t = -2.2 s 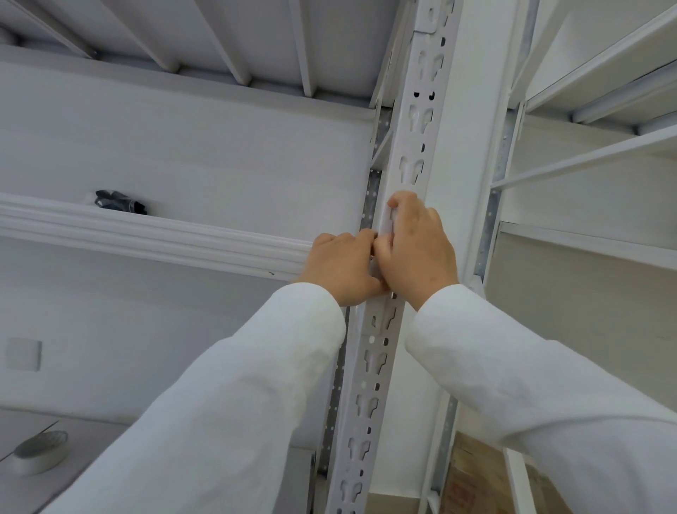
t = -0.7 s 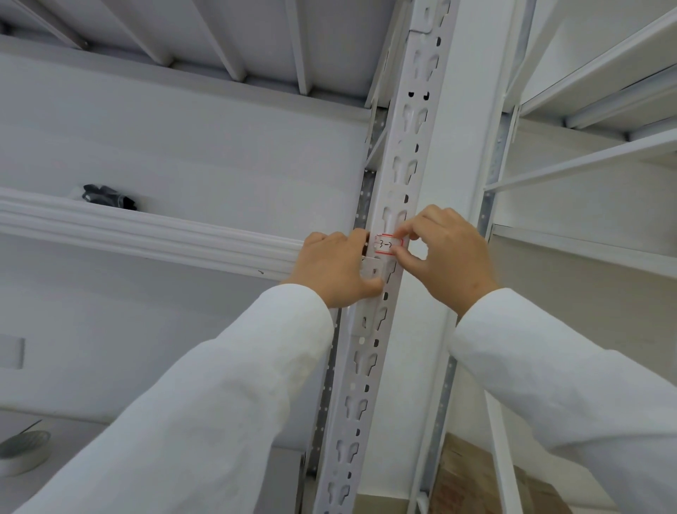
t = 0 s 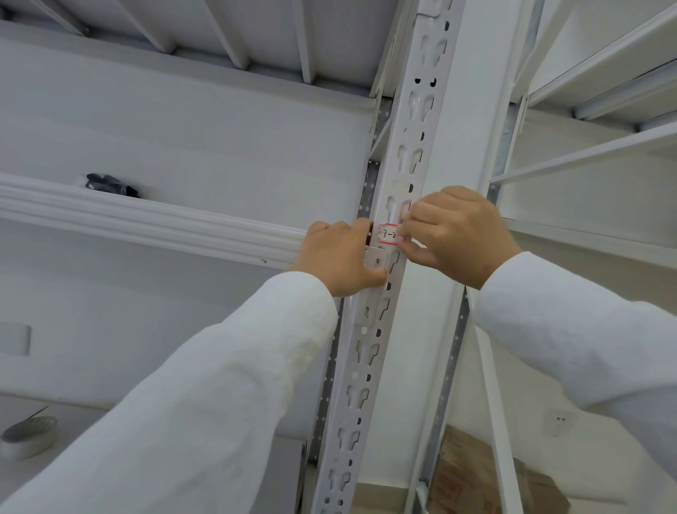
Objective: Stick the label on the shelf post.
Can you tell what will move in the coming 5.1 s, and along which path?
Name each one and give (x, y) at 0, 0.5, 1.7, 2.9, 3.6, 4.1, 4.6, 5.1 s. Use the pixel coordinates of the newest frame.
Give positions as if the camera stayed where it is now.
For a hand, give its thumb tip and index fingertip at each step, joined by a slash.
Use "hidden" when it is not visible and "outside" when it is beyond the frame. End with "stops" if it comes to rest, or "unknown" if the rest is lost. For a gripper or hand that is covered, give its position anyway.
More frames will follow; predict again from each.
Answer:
right hand: (401, 227)/(415, 230) (397, 225)/(413, 227) (399, 233)/(409, 233) (404, 227)/(413, 252) (396, 233)/(397, 242) (397, 238)/(400, 246) (397, 239)/(399, 249) (393, 246)/(395, 255)

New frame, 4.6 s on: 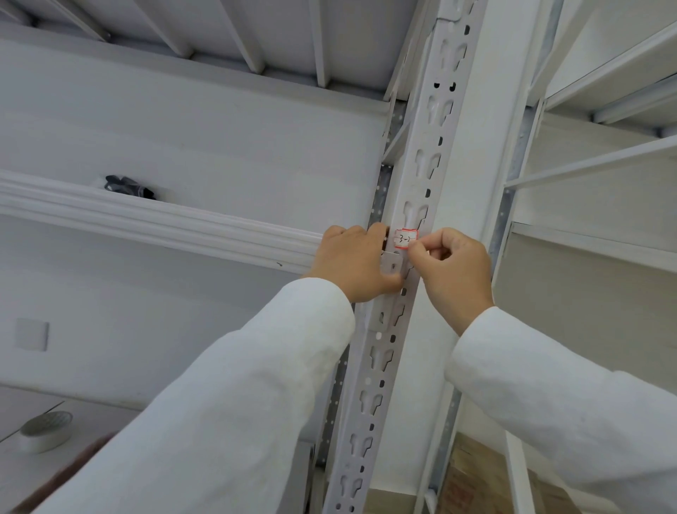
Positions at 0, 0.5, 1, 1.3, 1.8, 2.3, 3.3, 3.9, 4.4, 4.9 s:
small red-bordered label (old, worn): (405, 238) (401, 240) (401, 239) (406, 240) (408, 239) (406, 239) (415, 266) (429, 265) (413, 274) (205, 404)
left hand: (405, 262)/(384, 236) (406, 263)/(384, 237) (405, 261)/(384, 238) (404, 261)/(385, 236) (402, 263)/(383, 242) (405, 265)/(386, 240) (406, 265)/(385, 240) (389, 230)/(384, 252) (366, 228)/(382, 235) (200, 364)/(202, 376)
right hand: (414, 244)/(416, 254) (409, 251)/(412, 261) (410, 250)/(413, 258) (414, 245)/(415, 252) (430, 227)/(431, 235) (419, 233)/(414, 236) (427, 259)/(427, 266) (443, 259)/(442, 265) (424, 266)/(424, 275) (209, 397)/(210, 398)

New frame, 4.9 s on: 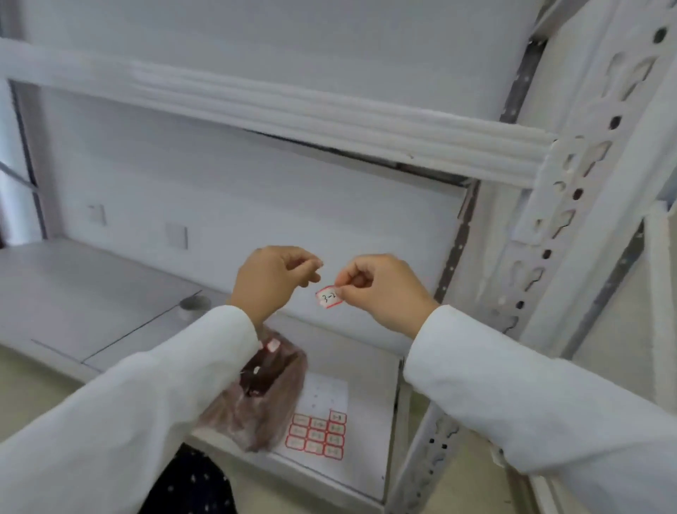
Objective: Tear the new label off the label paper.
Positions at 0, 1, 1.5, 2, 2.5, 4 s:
small red-bordered label (old, worn): (329, 297) (270, 340) hidden hidden hidden hidden
red-bordered label marked 3-3: (337, 418) (337, 418) (337, 418) (333, 335) (338, 328) (355, 345)
sheet of red-bordered labels: (320, 415) (320, 415) (320, 415) (323, 349) (329, 348) (338, 352)
left hand: (321, 261)/(324, 271) (260, 324)/(262, 330) (280, 325)/(284, 331) (318, 324)/(319, 320) (335, 324)/(330, 326) (320, 316)/(317, 331)
right hand: (332, 291)/(335, 291) (330, 358)/(329, 366) (318, 422)/(341, 408) (335, 334)/(329, 340) (334, 321)/(330, 324) (359, 327)/(356, 329)

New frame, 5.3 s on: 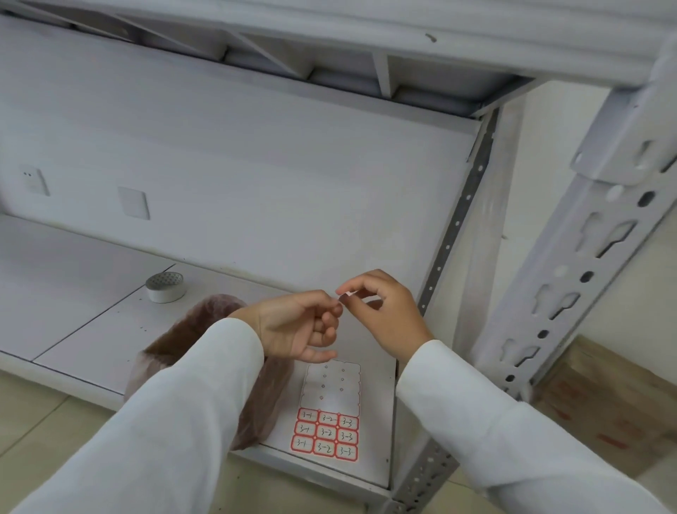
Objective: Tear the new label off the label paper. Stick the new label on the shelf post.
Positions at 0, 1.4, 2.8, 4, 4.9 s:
red-bordered label marked 3-3: (348, 296) outside outside outside outside
left hand: (343, 309)/(338, 312) outside outside outside outside
right hand: (342, 294)/(335, 294) outside outside outside outside

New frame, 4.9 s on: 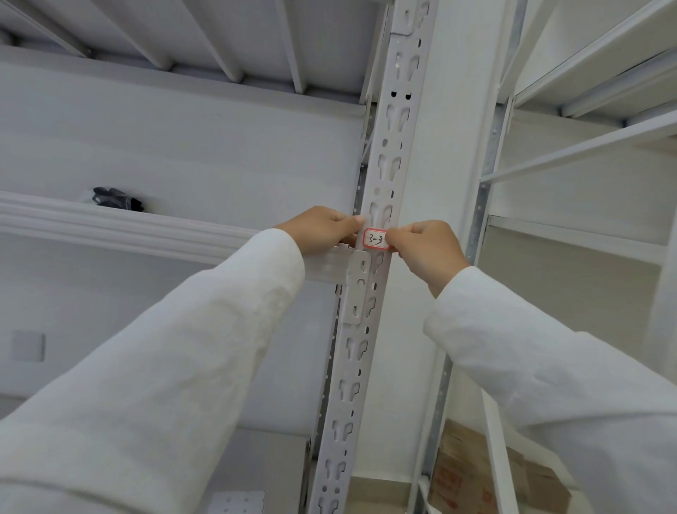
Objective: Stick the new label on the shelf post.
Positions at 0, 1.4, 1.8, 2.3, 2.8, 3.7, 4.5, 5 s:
left hand: (366, 218)/(366, 241) (369, 228)/(367, 241) (367, 228)/(366, 239) (373, 212)/(367, 238) (375, 222)/(361, 242) (354, 230)/(345, 240) (370, 230)/(361, 240) (362, 242)/(365, 238)
right hand: (389, 236)/(385, 242) (386, 232)/(381, 244) (388, 234)/(384, 241) (380, 217)/(387, 238) (379, 229)/(369, 235) (377, 245)/(370, 242) (382, 225)/(373, 244) (366, 243)/(369, 244)

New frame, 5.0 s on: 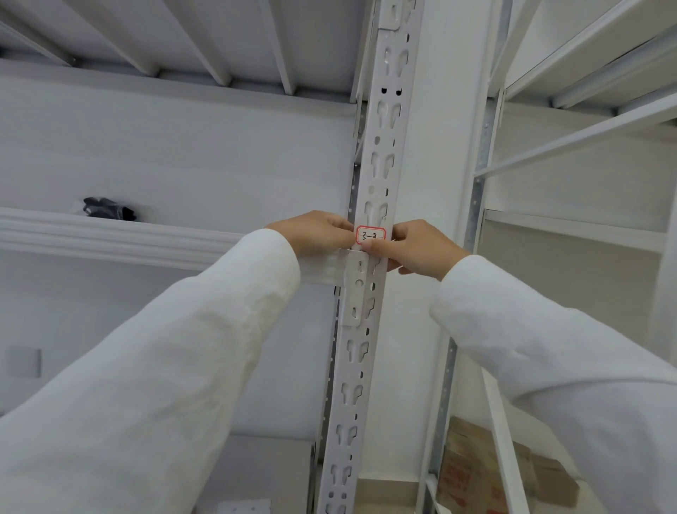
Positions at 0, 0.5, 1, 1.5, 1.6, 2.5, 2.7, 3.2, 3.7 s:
left hand: (358, 242)/(362, 237) (352, 231)/(354, 249) (355, 238)/(363, 238) (369, 217)/(357, 245) (369, 218)/(358, 244) (357, 240)/(363, 238) (364, 241)/(364, 238) (356, 226)/(357, 237) (346, 251)/(358, 233)
right hand: (362, 243)/(365, 244) (358, 230)/(372, 250) (361, 241)/(368, 253) (369, 218)/(370, 251) (372, 220)/(370, 251) (375, 236)/(372, 257) (381, 239)/(372, 253) (381, 269)/(381, 283) (411, 260)/(398, 265)

